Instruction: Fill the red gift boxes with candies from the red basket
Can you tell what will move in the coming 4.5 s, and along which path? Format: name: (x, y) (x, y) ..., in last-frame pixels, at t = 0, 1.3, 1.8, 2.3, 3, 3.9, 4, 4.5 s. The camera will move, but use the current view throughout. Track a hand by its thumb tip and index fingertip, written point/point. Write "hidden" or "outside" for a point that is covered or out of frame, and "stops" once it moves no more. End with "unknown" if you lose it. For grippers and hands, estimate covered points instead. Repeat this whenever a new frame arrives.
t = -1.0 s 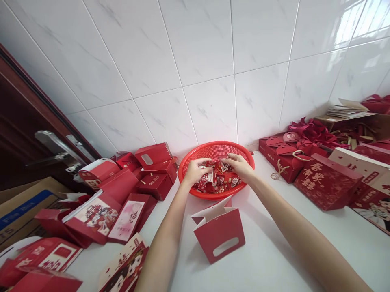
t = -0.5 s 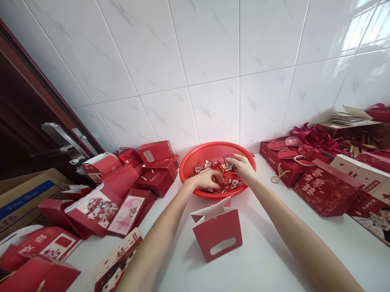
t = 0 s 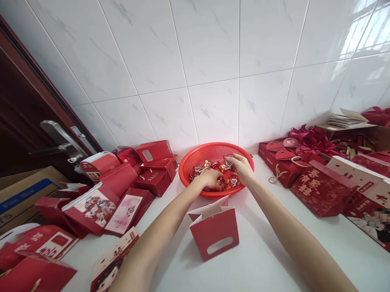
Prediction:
left hand: (221, 190)/(220, 184) (220, 161)/(219, 160) unknown
right hand: (224, 157)/(227, 160) (226, 155)/(229, 158) (231, 153)/(234, 157) stops

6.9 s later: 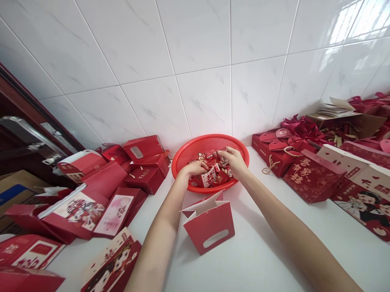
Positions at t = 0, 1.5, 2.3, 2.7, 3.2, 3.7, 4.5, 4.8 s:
red gift box with oval window: (209, 225) (209, 225) (209, 225) (209, 225) (209, 207) stops
handful of red wrapped candies: (223, 158) (226, 157) (223, 153) (228, 148) (218, 170) (210, 179) (210, 188) hidden
left hand: (207, 173)/(207, 169) (212, 179)/(208, 179) (213, 160)/(210, 152) (204, 193)/(205, 189) (197, 188)/(207, 193) (200, 196)/(202, 191) (202, 199)/(212, 180) (206, 198)/(212, 188)
right hand: (216, 151)/(223, 155) (219, 150)/(221, 152) (214, 147)/(217, 150) (224, 141)/(225, 142) (213, 167)/(214, 168) (202, 177)/(206, 182) (211, 179)/(203, 186) (199, 180)/(192, 181)

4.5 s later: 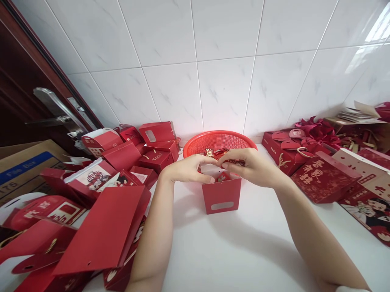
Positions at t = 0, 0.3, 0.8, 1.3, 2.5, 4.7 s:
red gift box with oval window: (221, 191) (221, 192) (221, 188) (223, 176) (269, 163) (347, 203)
red gift box with oval window: (105, 229) (105, 229) (105, 229) (105, 229) (105, 229) (206, 199)
left hand: (216, 181)/(225, 167) (220, 181)/(225, 174) (172, 155)/(177, 156) (214, 150)/(215, 144) (228, 141)/(231, 140) (220, 182)/(236, 180)
right hand: (227, 164)/(219, 170) (218, 162)/(211, 162) (234, 148)/(232, 148) (240, 135)/(236, 151) (292, 131)/(289, 135) (213, 178)/(213, 182)

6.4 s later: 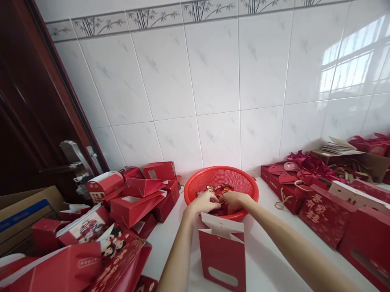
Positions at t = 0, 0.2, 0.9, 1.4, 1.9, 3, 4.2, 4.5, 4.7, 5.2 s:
handful of red and gold wrapped candies: hidden (229, 185) (233, 177) (234, 177) (230, 184) (232, 185) (230, 185) (236, 185) stops
left hand: (219, 207)/(220, 207) (218, 215)/(219, 210) (217, 214)/(223, 211) (219, 187)/(221, 182) (221, 185)/(221, 175) (226, 183)/(225, 187) (216, 167)/(217, 175) (217, 175)/(215, 170) (217, 177)/(213, 168) (223, 178)/(218, 169)

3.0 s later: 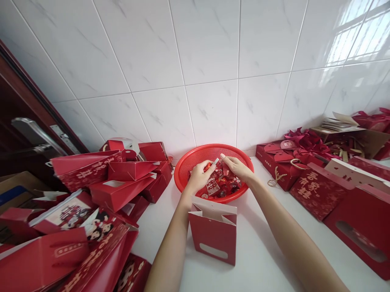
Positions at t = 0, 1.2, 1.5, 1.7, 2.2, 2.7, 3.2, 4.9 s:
red gift box with oval window: (213, 233) (213, 233) (213, 233) (213, 233) (213, 233) (213, 233) (213, 233) (218, 227)
handful of red and gold wrapped candies: (224, 165) (222, 167) (229, 166) (227, 168) (228, 165) (235, 164) (220, 162) hidden
left hand: (218, 164)/(217, 168) (206, 147)/(207, 156) (207, 156)/(205, 150) (206, 158)/(202, 148) (212, 159)/(208, 149) (217, 164)/(212, 149) (213, 166)/(222, 156) (204, 194)/(202, 199)
right hand: (217, 154)/(223, 166) (215, 166)/(213, 167) (212, 169)/(212, 157) (215, 171)/(213, 160) (216, 159)/(219, 169) (238, 153)/(234, 154) (223, 158)/(229, 149) (216, 198)/(207, 194)

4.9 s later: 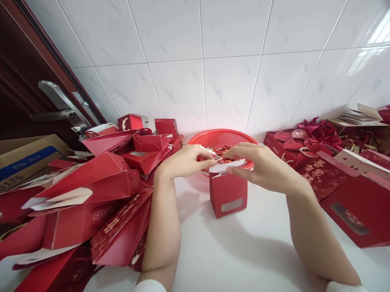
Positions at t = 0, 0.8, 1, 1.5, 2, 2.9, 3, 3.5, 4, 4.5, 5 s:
red gift box with oval window: (229, 191) (229, 193) (229, 193) (230, 190) (230, 188) (231, 186) (231, 186) (230, 187) (231, 184) (234, 173) (241, 168)
red and white candy packet: hidden (236, 151) (228, 160) (228, 169) hidden hidden hidden hidden hidden hidden hidden
red and yellow wrapped candy: hidden (199, 152) hidden hidden hidden (238, 158) (235, 166) (230, 166) hidden hidden hidden
left hand: (219, 163)/(215, 168) (222, 163)/(216, 154) (224, 171)/(225, 171) (223, 178)/(222, 171) (222, 175)/(224, 165) (224, 158)/(228, 153) (224, 164)/(227, 166) (222, 172)/(226, 172) (220, 167)/(228, 157) (222, 148)/(223, 149) (226, 146)/(227, 142)
right hand: (229, 167)/(222, 163) (240, 157)/(235, 141) (236, 167)/(222, 150) (234, 167)/(222, 164) (233, 168)/(227, 175) (247, 151)/(241, 158) (243, 157)/(238, 164) (233, 166)/(229, 156) (242, 170)/(238, 160) (246, 143)/(248, 159) (247, 143)/(246, 147)

